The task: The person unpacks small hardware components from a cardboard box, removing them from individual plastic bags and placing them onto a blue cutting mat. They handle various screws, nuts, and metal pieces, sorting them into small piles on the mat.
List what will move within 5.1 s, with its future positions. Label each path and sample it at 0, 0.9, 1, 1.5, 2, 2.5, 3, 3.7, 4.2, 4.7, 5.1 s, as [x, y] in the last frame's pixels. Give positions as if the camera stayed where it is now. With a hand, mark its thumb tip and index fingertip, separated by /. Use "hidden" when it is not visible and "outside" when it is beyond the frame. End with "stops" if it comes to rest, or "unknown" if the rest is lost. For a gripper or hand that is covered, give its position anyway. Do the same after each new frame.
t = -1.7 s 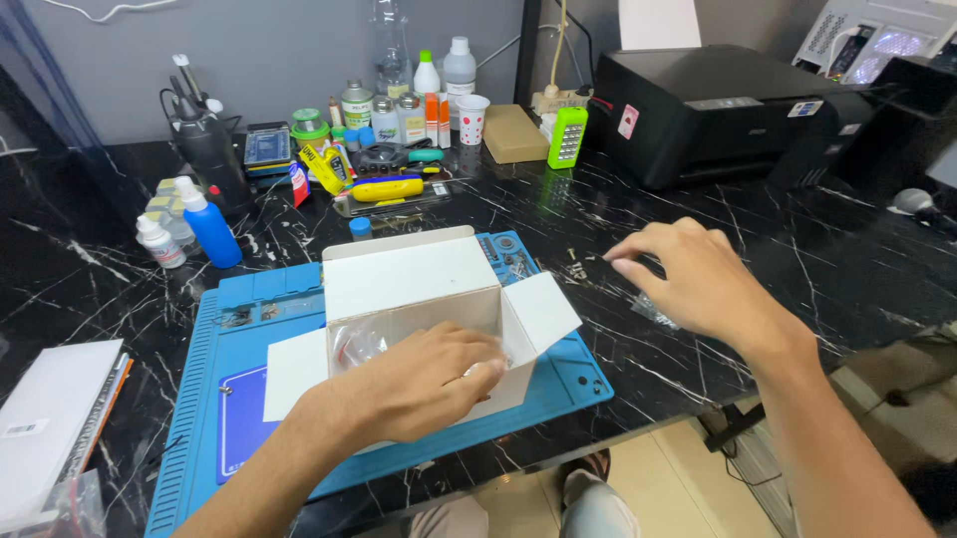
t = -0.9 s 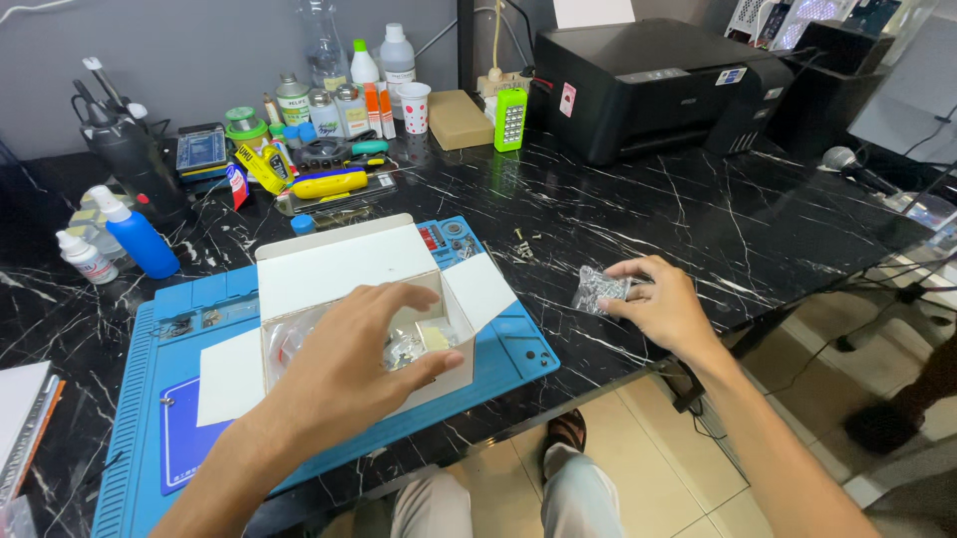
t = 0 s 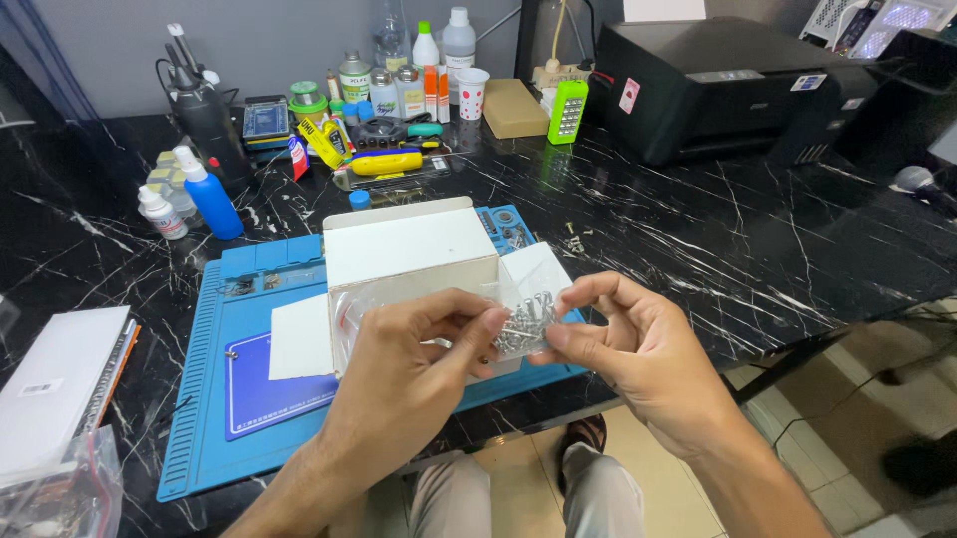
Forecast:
small clear bag of screws: [523, 326] [491, 304] [486, 304] [483, 312] [502, 316] [487, 298] [467, 327] [459, 357] [450, 350] [457, 358] [466, 349]
left hand: [504, 318]/[513, 330] [457, 298]/[473, 298] [455, 295]/[470, 293] [455, 291]/[475, 296] [458, 305]/[478, 302] [459, 296]/[463, 294] [461, 423]/[429, 374] [414, 390]/[410, 385] [423, 381]/[413, 393] [421, 386]/[408, 393] [406, 381]/[394, 391]
right hand: [552, 335]/[564, 311] [514, 325]/[535, 314] [510, 322]/[535, 316] [513, 341]/[531, 314] [513, 338]/[557, 338] [512, 309]/[520, 302] [488, 304]/[470, 312] [496, 355]/[496, 346] [481, 370]/[434, 365] [495, 362]/[458, 367] [473, 333]/[454, 340]

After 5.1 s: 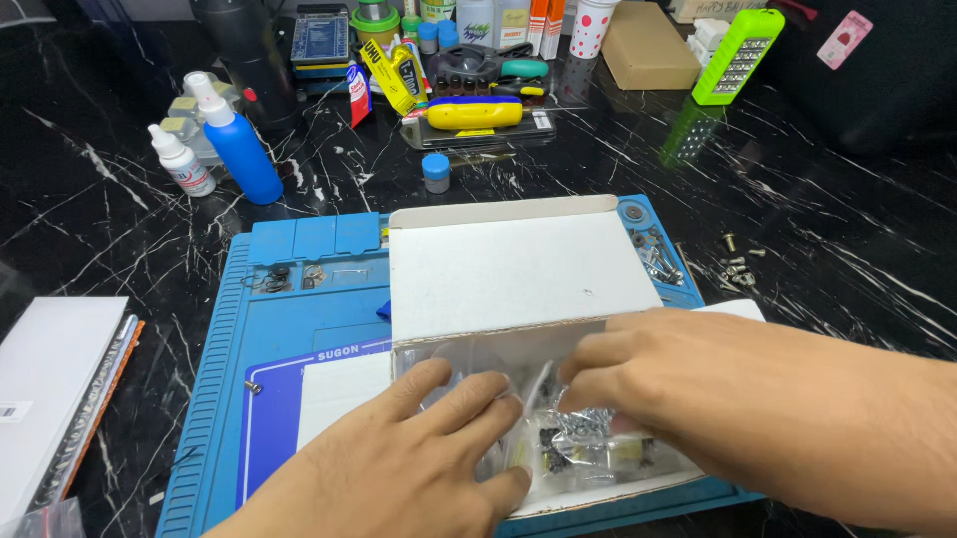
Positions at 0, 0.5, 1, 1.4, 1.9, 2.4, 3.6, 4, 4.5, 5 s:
small clear bag of screws: [583, 430] [548, 441] [476, 343] stops
white cardboard box: [531, 386] [531, 386] [531, 386] [531, 386] [531, 386] [515, 383] [418, 362] [406, 316] [414, 324] [414, 324]
left hand: [500, 489]/[478, 494] outside/[505, 487] [491, 493]/[463, 378] outside/[560, 457] [809, 456]/[834, 372] [695, 425]/[708, 390] [589, 387]/[694, 329] [560, 346]/[641, 289] [623, 443]/[675, 401] [759, 445]/[776, 404]
right hand: [612, 431]/[580, 435] [564, 443]/[527, 451] [879, 371]/[783, 323] [841, 333]/[820, 287] [795, 294]/[795, 254] [814, 251]/[790, 220] [812, 264]/[790, 233] [827, 268]/[795, 235] [857, 334]/[827, 280] [785, 271]/[746, 213]

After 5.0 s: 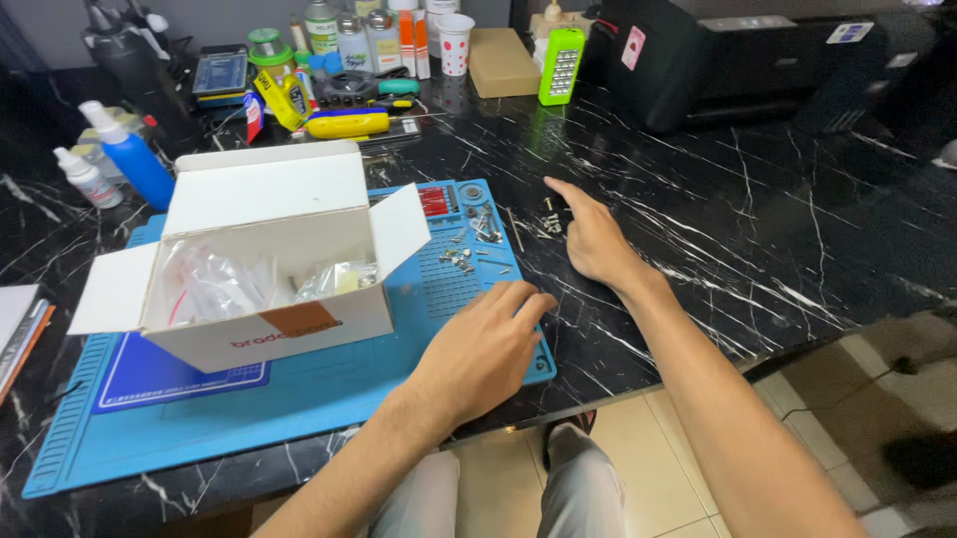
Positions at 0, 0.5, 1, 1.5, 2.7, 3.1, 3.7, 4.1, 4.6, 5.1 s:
bunch of loose metal screws: [550, 221] [550, 249] [567, 279] stops
left hand: [538, 338]/[548, 307] [538, 276]/[535, 240] [539, 284]/[544, 272] [550, 287]/[557, 264] [575, 279]/[581, 257] [574, 274]/[584, 254] [572, 279]/[578, 247] [582, 296]/[588, 255] [576, 316]/[578, 299] [359, 460]/[346, 420]
right hand: [582, 220]/[547, 180] [591, 255]/[540, 228] [601, 287]/[558, 245] [573, 288]/[579, 255] [588, 271]/[591, 261] [583, 279]/[595, 255] [578, 287]/[592, 257] [588, 265]/[602, 246] [591, 269]/[590, 250] [456, 385]/[452, 360]

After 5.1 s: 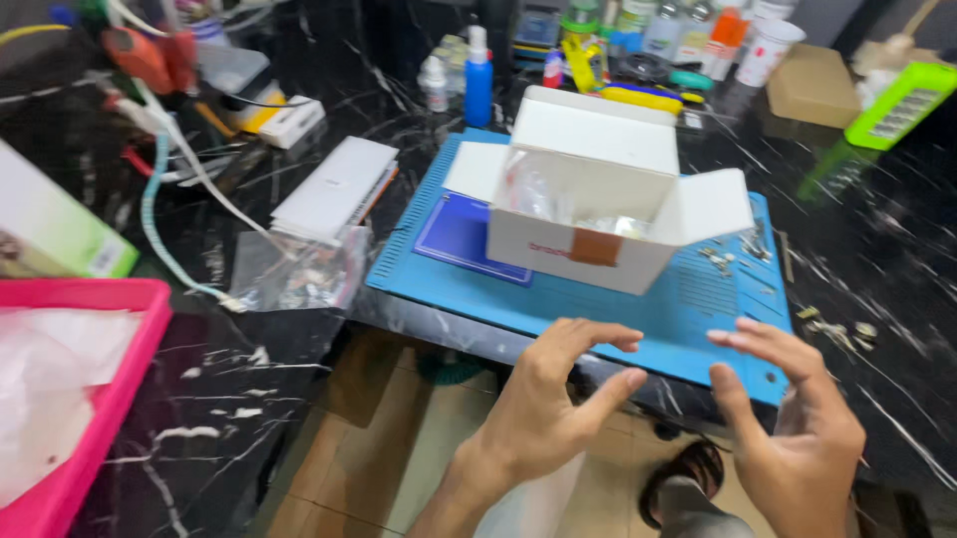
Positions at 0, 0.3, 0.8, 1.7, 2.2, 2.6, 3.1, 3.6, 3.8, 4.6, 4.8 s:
clear zip bag with red seal: [302, 271] [302, 271] [302, 271] [351, 329] [562, 386] [682, 415] [691, 459] [735, 496] [740, 505] [754, 428] [708, 353]
left hand: [638, 376]/[638, 339] [466, 392]/[451, 345] [316, 396]/[280, 358] [267, 373]/[238, 326] [538, 391]/[544, 342] [668, 418]/[681, 382] [693, 401]/[759, 379] [706, 413]/[709, 438] [767, 446]/[754, 444] [874, 500]/[884, 382] [792, 398]/[808, 339]
right hand: [726, 361]/[733, 338] [486, 382]/[485, 354] [327, 294]/[334, 287] [367, 324]/[382, 301] [610, 351]/[620, 342] [755, 373]/[764, 371] [739, 394]/[743, 395] [796, 451]/[795, 465] [797, 467]/[794, 471] [850, 455]/[774, 436] [891, 368]/[897, 328]

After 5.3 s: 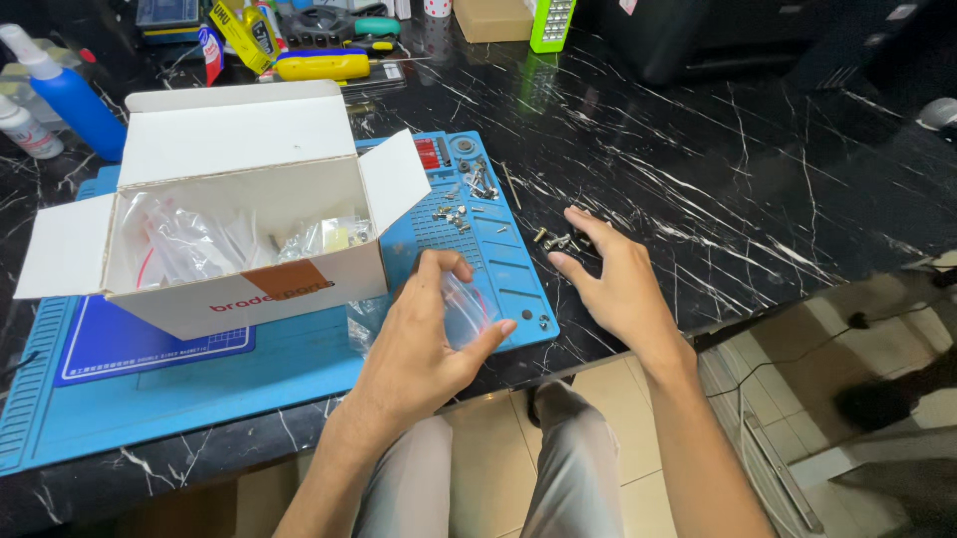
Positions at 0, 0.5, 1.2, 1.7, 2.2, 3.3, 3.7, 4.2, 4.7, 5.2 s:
bunch of loose metal screws: [555, 241] [551, 236] [552, 235] [586, 224] [477, 293] [453, 327] stops
left hand: [507, 325]/[468, 283] [514, 339]/[471, 283] [514, 339]/[472, 277] [513, 339]/[469, 283] [505, 345]/[461, 285] [496, 336]/[455, 292] stops
right hand: [554, 257]/[567, 211] [566, 244]/[555, 226] [566, 234]/[561, 227] [596, 221]/[581, 213] [479, 300]/[473, 286] [544, 239]/[523, 231] [538, 234]/[531, 225] [529, 220]/[529, 218] [464, 303]/[451, 299] [572, 249]/[571, 227]

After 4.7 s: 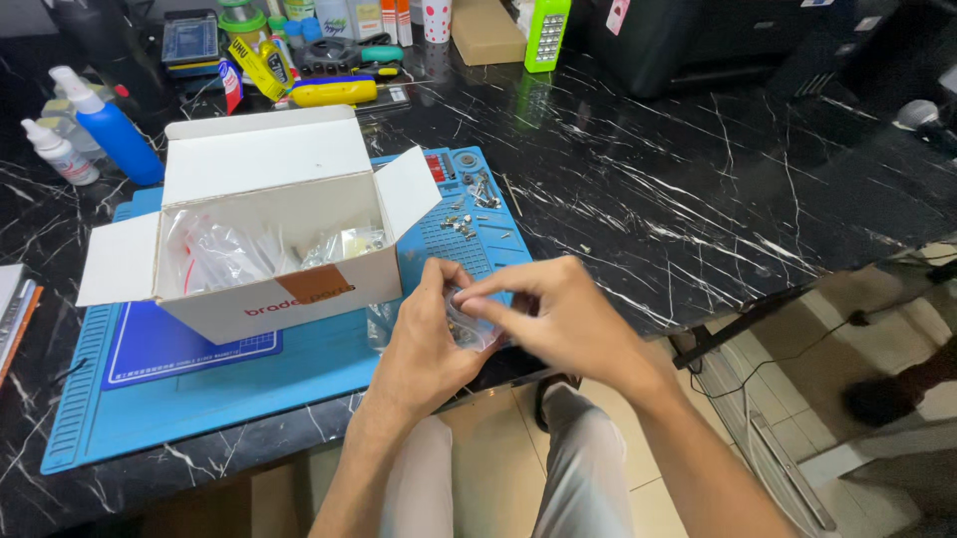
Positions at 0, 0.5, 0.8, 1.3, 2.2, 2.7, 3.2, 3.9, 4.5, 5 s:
right hand: [472, 303]/[461, 299] [570, 254]/[568, 233] [563, 245]/[558, 241] [472, 301]/[468, 296] [545, 263]/[541, 262] [502, 253]/[493, 241] [509, 238]/[501, 231] [499, 223]/[494, 211] [479, 211]/[475, 205] [499, 277]/[489, 257]

